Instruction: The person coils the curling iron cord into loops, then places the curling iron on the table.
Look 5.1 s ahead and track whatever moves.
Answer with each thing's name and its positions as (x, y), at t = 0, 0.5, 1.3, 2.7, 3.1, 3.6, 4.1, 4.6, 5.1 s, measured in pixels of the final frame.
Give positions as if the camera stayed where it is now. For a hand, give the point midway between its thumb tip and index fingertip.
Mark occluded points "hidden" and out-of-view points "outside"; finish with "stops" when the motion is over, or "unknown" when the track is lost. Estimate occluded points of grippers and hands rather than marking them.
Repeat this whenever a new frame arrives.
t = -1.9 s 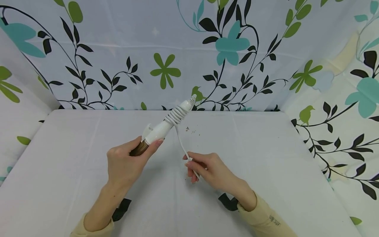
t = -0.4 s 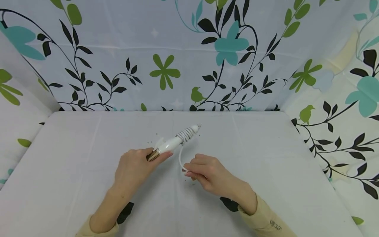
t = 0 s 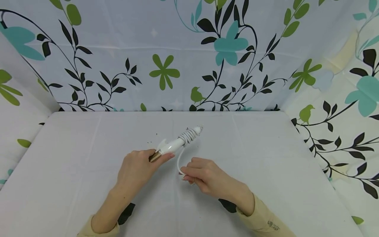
white curling iron with gold barrel and cord: (172, 147) (177, 158) (181, 173) (187, 175) (183, 166) (178, 156) (175, 151) (172, 148) (171, 148)
left hand: (159, 162) (162, 170) (165, 181) (172, 179) (168, 171) (163, 165) (161, 163) stops
right hand: (179, 178) (188, 170) (199, 153) (195, 155) (193, 155) (191, 158) (191, 162) (187, 161) (190, 157)

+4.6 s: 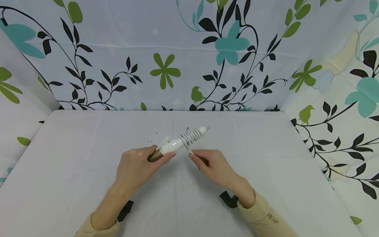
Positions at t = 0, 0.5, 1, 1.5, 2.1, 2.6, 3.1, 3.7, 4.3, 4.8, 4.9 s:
white curling iron with gold barrel and cord: (173, 147) (171, 147) (175, 156) (178, 162) (181, 174) (186, 181) (187, 176) (178, 153) (179, 162) (180, 165) (180, 166)
left hand: (159, 161) (160, 162) (160, 168) (163, 173) (165, 181) (168, 186) (169, 183) (166, 166) (166, 173) stops
right hand: (187, 160) (190, 156) (190, 158) (190, 159) (189, 166) (193, 167) (193, 162) (185, 157) (193, 172) (190, 177) (190, 179)

